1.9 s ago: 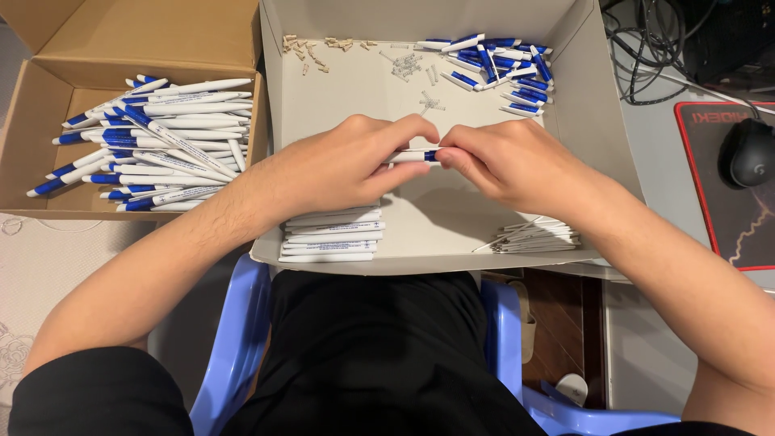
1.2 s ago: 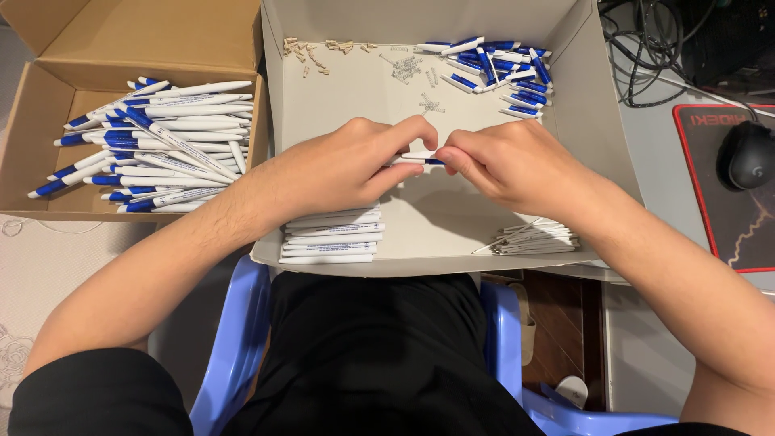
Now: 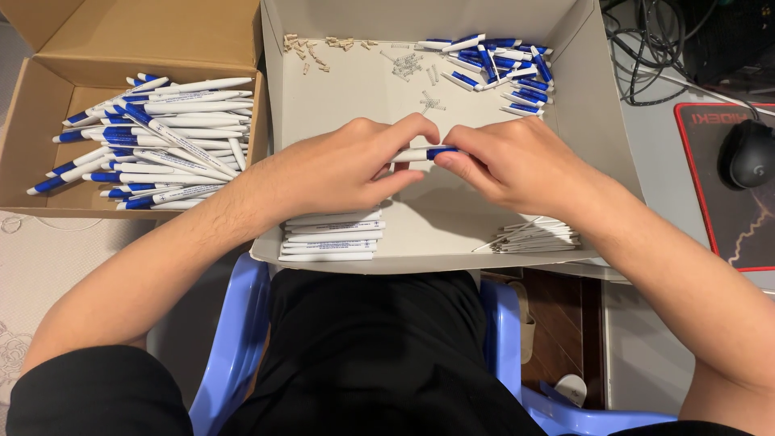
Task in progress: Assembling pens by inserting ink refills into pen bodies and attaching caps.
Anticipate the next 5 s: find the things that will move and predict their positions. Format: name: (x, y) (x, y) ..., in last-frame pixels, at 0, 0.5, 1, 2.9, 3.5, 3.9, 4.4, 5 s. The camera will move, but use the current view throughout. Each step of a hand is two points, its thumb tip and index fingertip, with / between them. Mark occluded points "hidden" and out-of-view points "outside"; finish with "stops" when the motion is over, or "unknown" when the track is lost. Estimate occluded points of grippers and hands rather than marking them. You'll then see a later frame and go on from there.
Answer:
white pen with blue cap: (400, 155) (399, 158) (400, 159) (187, 24) (163, 106) (184, 117) (216, 115) (227, 108)
left hand: (413, 173)/(426, 153) (418, 166)/(419, 168) (418, 162)/(414, 169) (133, 4)/(138, 11) (153, 110)/(127, 103) (162, 121)/(162, 105) (178, 134)/(176, 119) (301, 78)/(299, 71)
right hand: (446, 157)/(460, 163) (445, 163)/(450, 160) (443, 168)/(444, 155) (455, 159)/(462, 163) (486, 210)/(511, 205) (504, 223)/(520, 219) (506, 234)/(518, 220) (516, 213)/(517, 226)

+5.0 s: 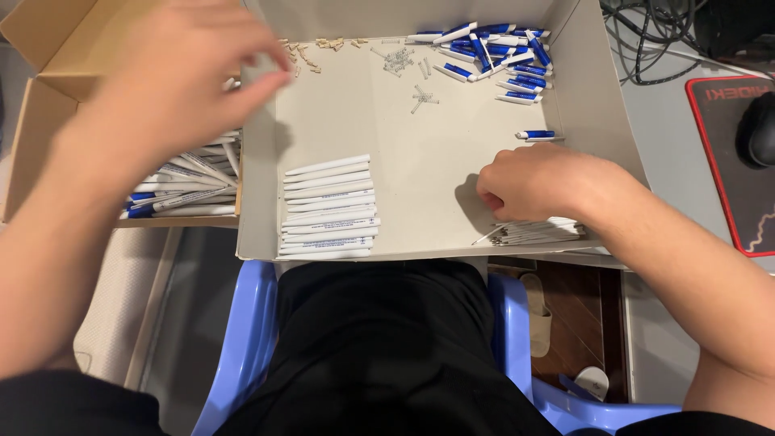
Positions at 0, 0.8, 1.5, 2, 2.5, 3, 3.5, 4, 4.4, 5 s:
white pen barrel: (327, 165) (327, 165) (327, 165) (327, 165) (327, 165) (327, 165) (327, 165) (326, 165) (345, 134) (373, 144)
thin white ink refill: hidden (485, 183) (480, 138) (471, 127) (471, 131) (470, 132) (470, 131) (469, 133) (468, 133) (460, 130)
small metal spring: hidden hidden (406, 98) (406, 126) (411, 133) (428, 133) (441, 133) (438, 136) (436, 136) (431, 135)
small metal spring: hidden hidden (425, 113) (424, 130) (426, 132) (393, 249) stops
left hand: (282, 78)/(280, 72) (405, 108)/(400, 103) (392, 92)/(391, 90) (396, 131)/(395, 131) (395, 136)/(397, 138) (404, 134)/(404, 136) (360, 121)/(359, 126) (343, 157)/(354, 153) (364, 137)/(366, 128) (392, 148)/(398, 143)
right hand: (514, 203)/(515, 217) (499, 181)/(504, 187) (473, 138)/(480, 135) (461, 135)/(455, 132) (460, 138)/(455, 138) (456, 141)/(453, 135) (462, 140)/(460, 138) (461, 139)/(456, 138) (451, 132)/(446, 133) (451, 133)/(449, 133)

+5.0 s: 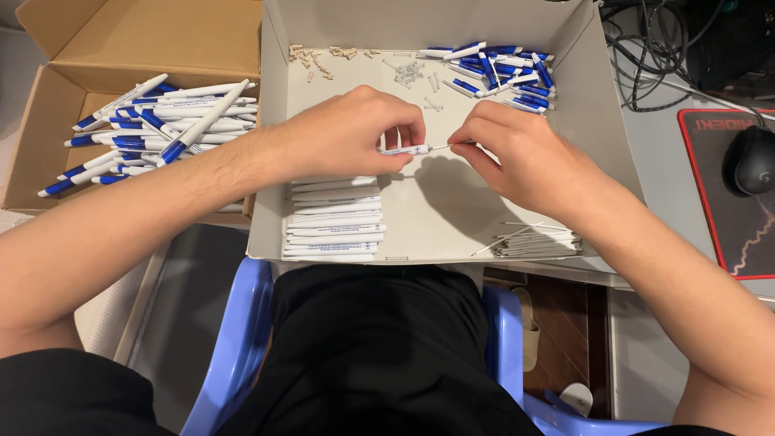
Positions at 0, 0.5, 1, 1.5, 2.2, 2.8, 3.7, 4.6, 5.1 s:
white pen barrel: (385, 153) (381, 165) (325, 124) (326, 126) (323, 123) (335, 124) (359, 123) (346, 107) hidden
thin white ink refill: (470, 144) (445, 140) hidden hidden hidden hidden hidden hidden hidden
left hand: (404, 158)/(409, 153) (408, 157)/(423, 138) (369, 100)/(393, 63) (365, 107)/(377, 93) (361, 105)/(373, 89) (363, 108)/(384, 77) (368, 119)/(391, 104) (369, 74)/(390, 90) unknown
right hand: (461, 147)/(458, 147) (446, 142)/(437, 132) (426, 205)/(433, 209) (411, 251)/(419, 242) (416, 257)/(406, 257) (422, 255)/(418, 254) (425, 255)/(431, 256) (489, 160)/(506, 162) (530, 130)/(534, 143)

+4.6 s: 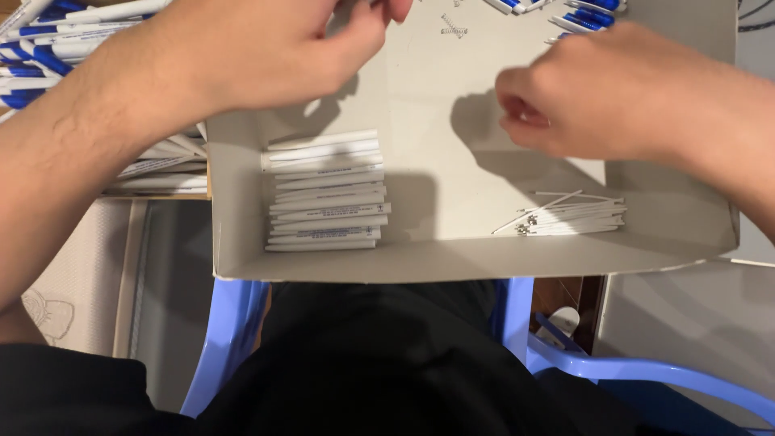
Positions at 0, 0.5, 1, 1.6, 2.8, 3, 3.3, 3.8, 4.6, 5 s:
white pen barrel: (333, 73) hidden hidden (285, 19) (356, 55) (392, 74) (384, 71) (373, 78) (380, 77) (380, 77)
blue pen cap with white clip: (574, 109) (574, 109) (546, 78) hidden (520, 37) (522, 72) (528, 61) (531, 48) (487, 90) (476, 115)
small beige click piece: hidden hidden hidden hidden (456, 50) (462, 82) (458, 83) (454, 68) (467, 89) (462, 104)
right hand: (523, 119)/(544, 120) (577, 73)/(577, 88) (543, 93)/(546, 75) (339, 10)/(345, 1) (461, 44)/(459, 62) (472, 76)/(460, 88) (505, 71)/(467, 72) (516, 29)/(516, 36) (486, 82)/(466, 75) (469, 119)/(467, 99)

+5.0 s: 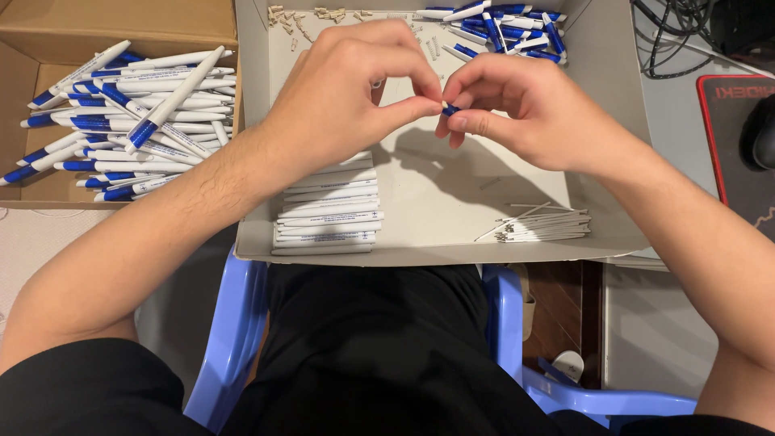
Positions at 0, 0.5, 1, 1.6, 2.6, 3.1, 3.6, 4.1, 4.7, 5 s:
white pen barrel: (374, 85) hidden hidden (341, 78) (390, 76) (374, 153) (372, 161) (377, 172) stops
blue pen cap with white clip: (452, 110) (453, 116) (451, 122) (449, 118) (453, 107) (481, 133) (460, 159) (453, 172) stops
small beige click piece: (442, 107) (444, 109) (440, 123) (439, 116) (438, 99) (450, 121) hidden hidden hidden hidden
left hand: (444, 103)/(437, 108) (440, 107)/(451, 102) (433, 107)/(411, 122) (430, 97)/(408, 111) (384, 117)/(426, 61) (410, 160)/(413, 125) (410, 171)/(392, 161) (415, 186)/(389, 177) (430, 191)/(409, 187) (424, 176)/(403, 189)
right hand: (450, 123)/(447, 107) (445, 134)/(446, 112) (445, 138)/(445, 124) (445, 132)/(446, 121) (453, 117)/(453, 97) (474, 149)/(464, 112) (461, 171)/(447, 154) (451, 182)/(433, 170) (460, 172)/(459, 160) (451, 186)/(446, 150)

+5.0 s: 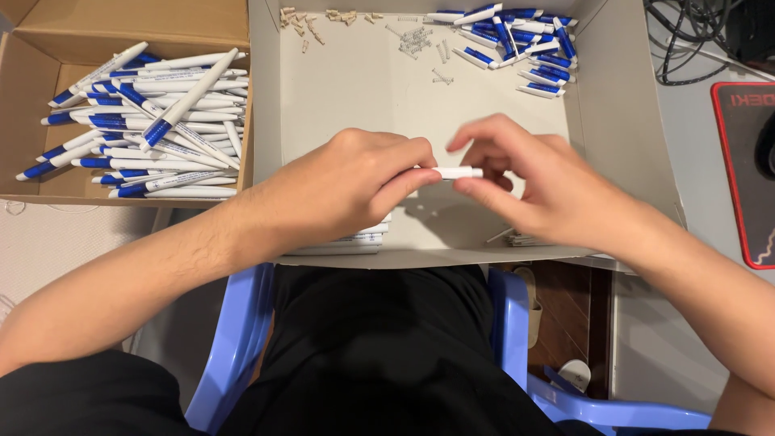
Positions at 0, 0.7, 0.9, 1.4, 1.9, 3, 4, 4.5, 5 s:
left hand: (434, 178)/(412, 190) (433, 197)/(431, 177) (434, 186)/(410, 190) (433, 199)/(429, 189) (436, 205)/(436, 184) (435, 194)/(428, 186) (431, 205)/(447, 185) (433, 208)/(443, 183) (432, 206)/(456, 173)
right hand: (461, 188)/(456, 152) (458, 190)/(443, 181) (459, 190)/(462, 176) (466, 178)/(469, 199) (463, 185)/(466, 186) (459, 195)/(462, 166) (465, 177)/(493, 200) (465, 178)/(485, 195) (464, 180)/(500, 193)

